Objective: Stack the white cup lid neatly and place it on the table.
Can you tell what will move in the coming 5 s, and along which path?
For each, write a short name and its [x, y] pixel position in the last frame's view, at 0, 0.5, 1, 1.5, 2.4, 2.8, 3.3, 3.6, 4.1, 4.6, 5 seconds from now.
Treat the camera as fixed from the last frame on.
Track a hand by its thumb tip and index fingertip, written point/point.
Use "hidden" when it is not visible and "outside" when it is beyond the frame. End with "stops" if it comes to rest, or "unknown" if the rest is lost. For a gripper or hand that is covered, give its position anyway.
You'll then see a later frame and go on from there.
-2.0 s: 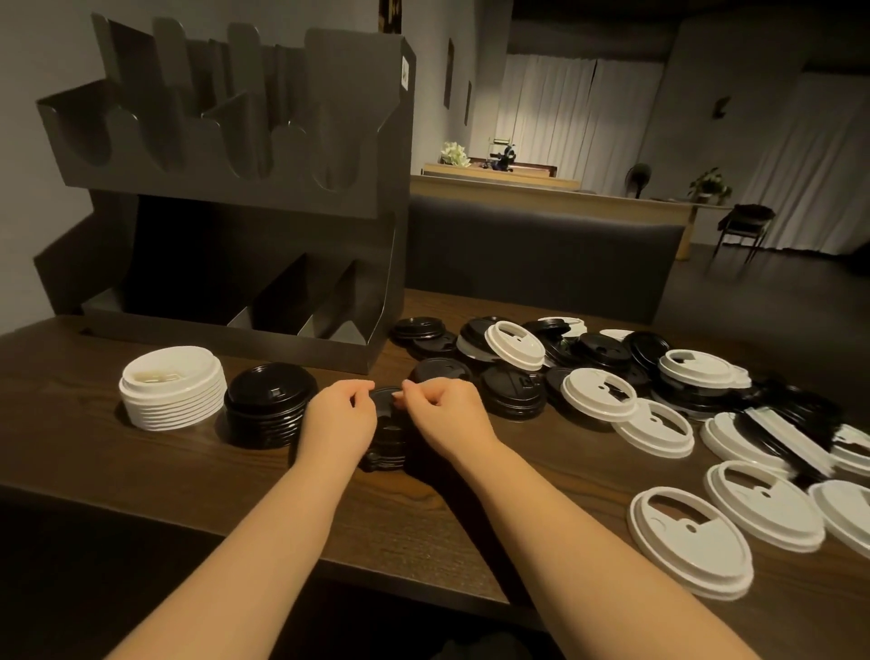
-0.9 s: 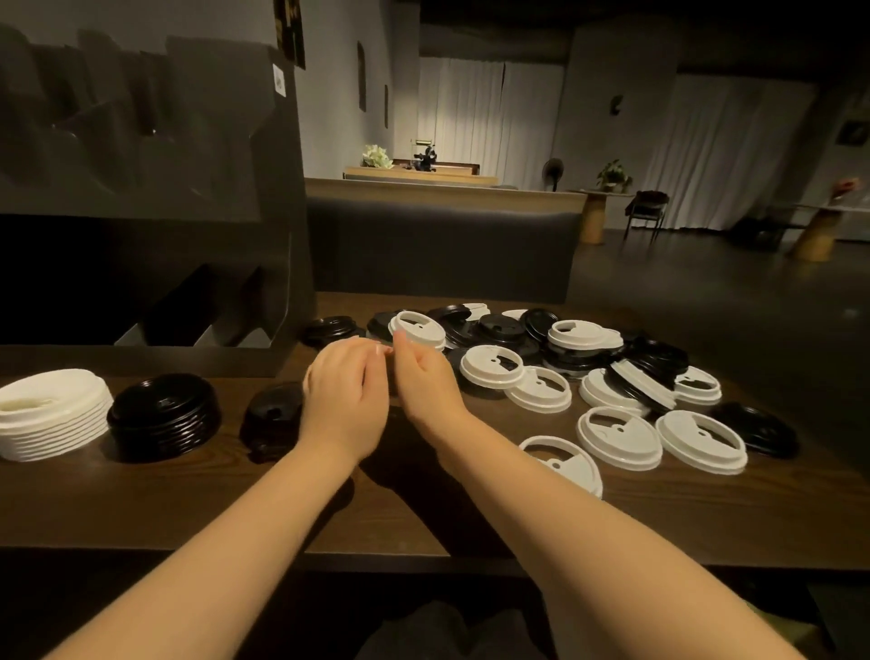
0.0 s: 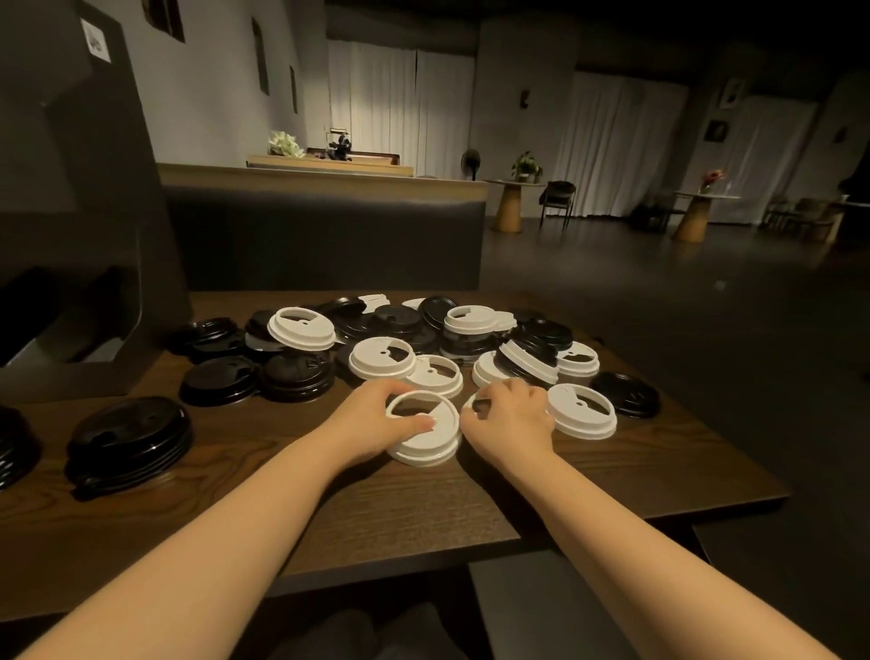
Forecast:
white cup lid: [423, 427] [427, 424] [391, 404] [378, 386] [410, 364] [422, 358] [407, 361] [403, 362] [408, 366] [412, 366] [346, 312]
white cup lid: [480, 407] [446, 356] [425, 370] [403, 382] [415, 365] [427, 358] [416, 359] [414, 361] [413, 366] [415, 368] [351, 312]
white cup lid: [382, 357] [382, 357] [382, 357] [382, 357] [382, 357] [381, 381] [378, 380] [376, 369] [406, 370] [411, 369] [347, 316]
left hand: [436, 421]/[434, 402] [410, 398]/[418, 382] [370, 368]/[359, 341] [377, 353]/[397, 349] [375, 334]/[358, 305] [390, 381]/[376, 361] [372, 383]/[355, 345] [374, 377]/[385, 346] [400, 352]/[399, 348] [401, 365]/[405, 359] [346, 313]/[343, 317]
right hand: [468, 403]/[484, 387] [424, 353]/[459, 322] [402, 372]/[437, 327] [378, 398]/[410, 330] [426, 362]/[430, 352] [446, 353]/[438, 362] [433, 354]/[418, 367] [423, 350]/[423, 366] [425, 354]/[421, 365] [427, 351]/[426, 360] [359, 316]/[358, 307]

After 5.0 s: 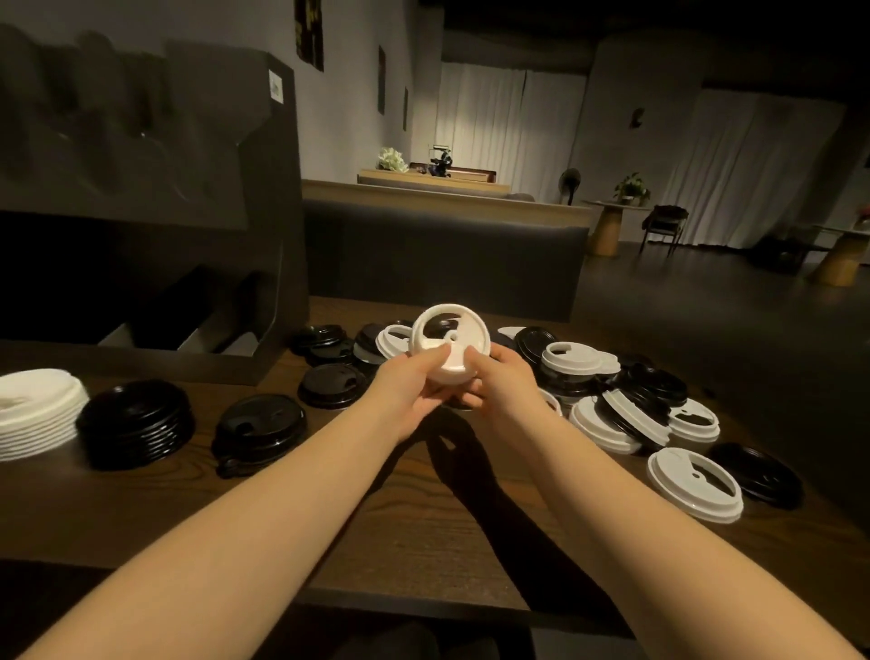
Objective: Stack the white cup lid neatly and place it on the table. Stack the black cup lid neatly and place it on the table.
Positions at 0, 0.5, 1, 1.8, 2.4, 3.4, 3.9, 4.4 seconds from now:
white cup lid: [450, 346] [235, 331] [11, 343] [2, 392] hidden hidden hidden hidden
white cup lid: [450, 342] [234, 323] [8, 330] outside hidden hidden hidden hidden
white cup lid: [450, 350] [226, 337] outside outside hidden hidden hidden hidden
black cup lid with tab: [644, 399] [644, 399] [644, 399] [644, 399] [644, 399] [644, 399] [644, 399] [614, 391]
left hand: [451, 348]/[445, 349] [206, 306]/[213, 316] outside outside outside/[11, 323] [489, 374]/[491, 366] [519, 406]/[508, 394] [500, 384]/[497, 366]
right hand: [463, 353]/[462, 342] [240, 324]/[261, 303] [49, 343]/[49, 325] [28, 373]/[36, 381] [67, 333]/[84, 344] [505, 365]/[491, 382] [605, 415]/[648, 391] [589, 382]/[644, 380]

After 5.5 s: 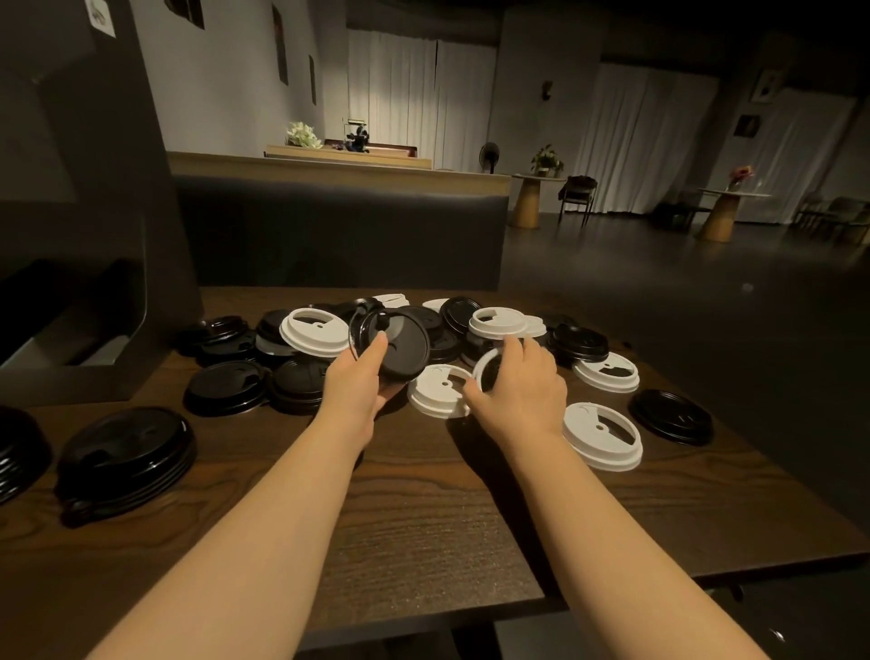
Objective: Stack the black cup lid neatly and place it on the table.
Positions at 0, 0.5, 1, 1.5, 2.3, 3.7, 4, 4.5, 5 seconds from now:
black cup lid with tab: [394, 343] [389, 347] [404, 352] [418, 342] [417, 348] [436, 313] [443, 294] [426, 309] [419, 313]
white cup lid: [487, 367] [449, 422] stops
black embossed cup lid: [495, 373] [488, 354] [496, 341] [449, 345] [494, 345] [487, 377] stops
black cup lid: [579, 340] [579, 340] [579, 340] [579, 340] [579, 340] [579, 340] [560, 334] [544, 328] [545, 342]
left hand: [383, 336]/[385, 332] [379, 338]/[374, 336] [392, 340]/[394, 337] [406, 344]/[433, 337] [386, 333]/[398, 335] [404, 314]/[409, 321] [413, 294]/[411, 301] [398, 307]/[410, 307] [391, 310]/[404, 311]
right hand: [469, 370]/[504, 337] [478, 353]/[492, 327] [480, 350]/[515, 332] [424, 381]/[476, 318] [466, 362]/[528, 327] [570, 356]/[582, 342] [539, 342]/[558, 321] [524, 343]/[558, 313] [466, 333]/[502, 323]

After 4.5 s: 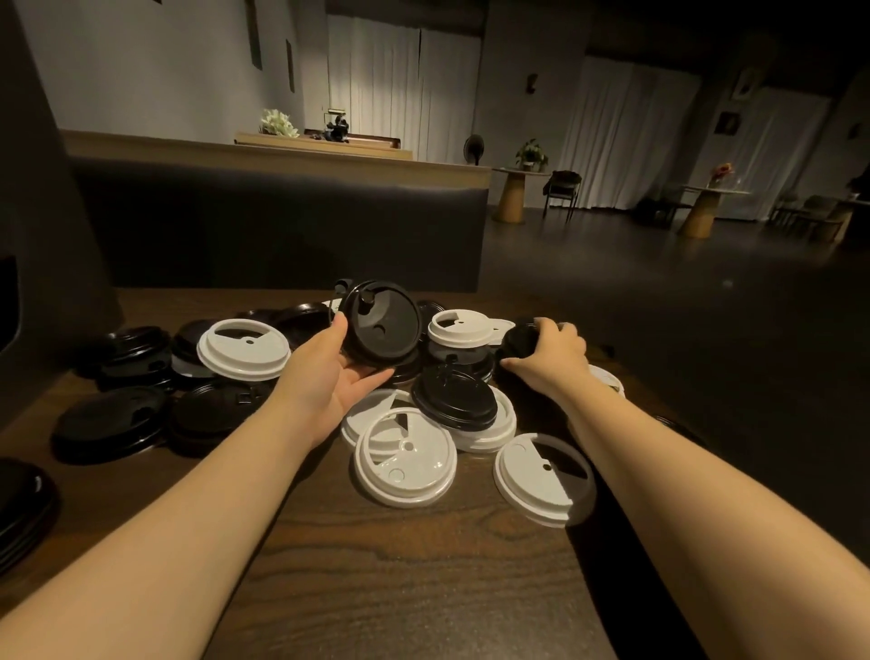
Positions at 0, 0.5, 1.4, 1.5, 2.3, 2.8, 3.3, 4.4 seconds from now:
black cup lid with tab: [379, 323] [372, 327] [350, 323] [352, 323] [383, 343] [359, 335] [349, 340] [361, 342]
black cup lid: [522, 342] [514, 353] [481, 399] stops
black cup lid: [459, 357] [451, 351] [400, 315] [407, 314] [404, 339] [369, 332] [357, 337] [370, 340]
left hand: [347, 319]/[364, 318] [340, 322]/[356, 324] [333, 331]/[351, 314] [337, 336]/[356, 319] [365, 346]/[393, 337] [343, 326]/[355, 324] [325, 321]/[330, 320] [345, 326]/[358, 327]
right hand: [501, 356]/[539, 320] [432, 346]/[476, 332] [377, 300]/[440, 292] [379, 301]/[430, 295] [396, 305]/[403, 337] [482, 314]/[482, 347] [521, 358]/[522, 353] [475, 368]/[511, 364]

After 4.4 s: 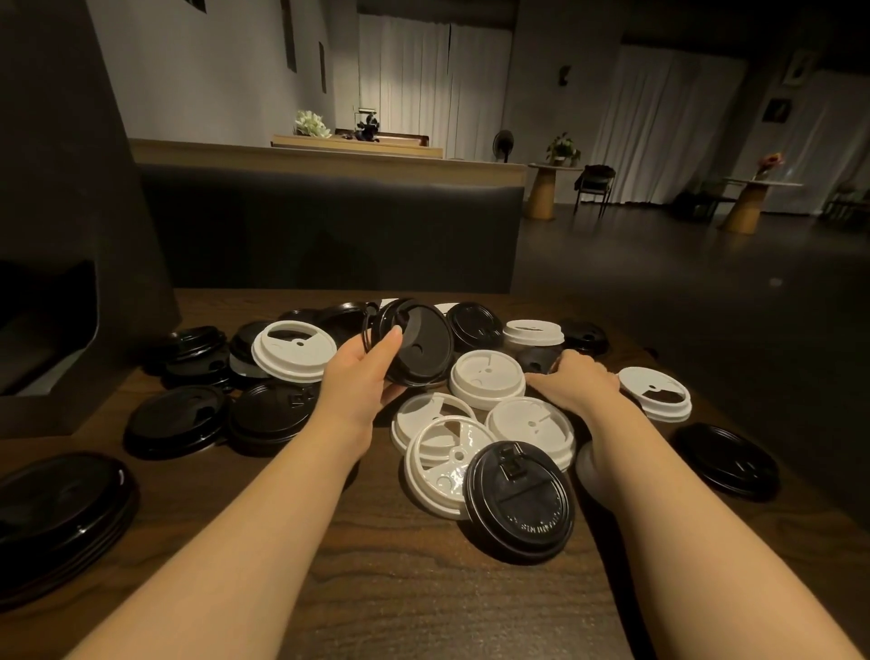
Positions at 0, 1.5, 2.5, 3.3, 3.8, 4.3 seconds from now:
black cup lid with tab: [411, 344] [415, 330] [429, 344] [127, 396] [48, 502] [67, 513]
black cup lid: [416, 342] [425, 331] [437, 341] [128, 383] [50, 487] [66, 500]
black cup lid: [541, 365] [444, 331] [447, 339] [108, 372] [30, 481] [47, 495]
left hand: [395, 328]/[407, 328] [408, 333]/[425, 323] [443, 330]/[440, 334] [111, 318]/[123, 347] [37, 436]/[5, 456] [70, 454]/[15, 487]
right hand: [519, 370]/[556, 367] [422, 339]/[453, 313] [425, 319]/[466, 335] [164, 377]/[197, 348] [75, 470]/[121, 443] [99, 480]/[89, 480]

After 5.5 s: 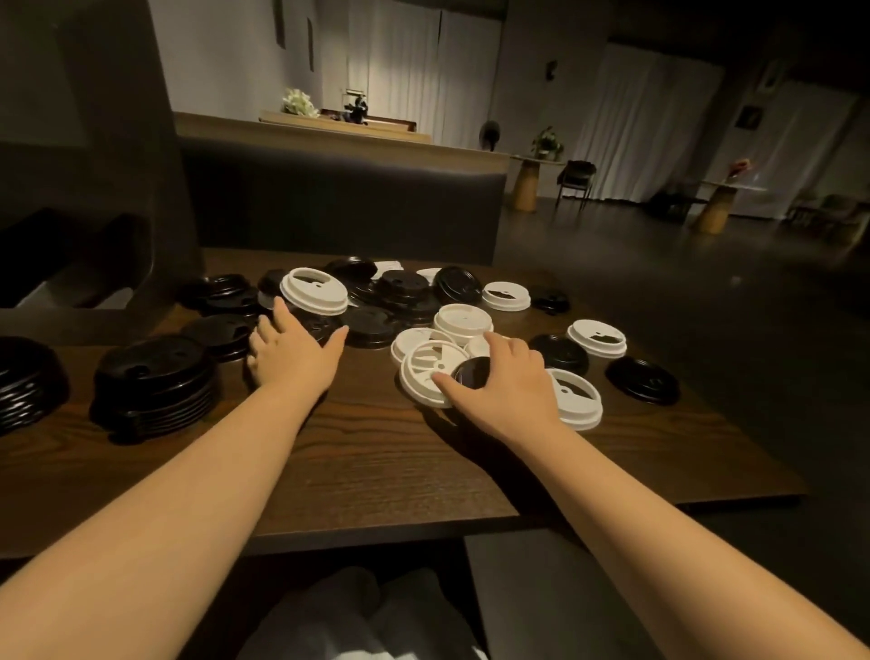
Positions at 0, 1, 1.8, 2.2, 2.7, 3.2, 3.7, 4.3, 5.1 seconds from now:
black embossed cup lid: [474, 373] [376, 336] [360, 346] [374, 334] [368, 332] [363, 346] [379, 338] [379, 335] [371, 350]
small stack of black cup lids: [279, 359] [349, 361] [334, 352] [345, 349] [349, 341] [353, 363] [357, 358] [350, 346] [356, 359]
left hand: [338, 329]/[266, 298] [360, 348]/[335, 333] [336, 312]/[329, 298] [324, 313]/[346, 311] [333, 317]/[343, 302] [334, 344]/[341, 321] [342, 314]/[370, 318] [334, 315]/[357, 314] [340, 320]/[376, 322]
right hand: [436, 369]/[484, 334] [377, 304]/[384, 302] [387, 318]/[380, 319] [407, 310]/[398, 309] [401, 308]/[400, 297] [383, 318]/[381, 307] [412, 313]/[407, 310] [412, 309]/[408, 300] [399, 317]/[396, 308]

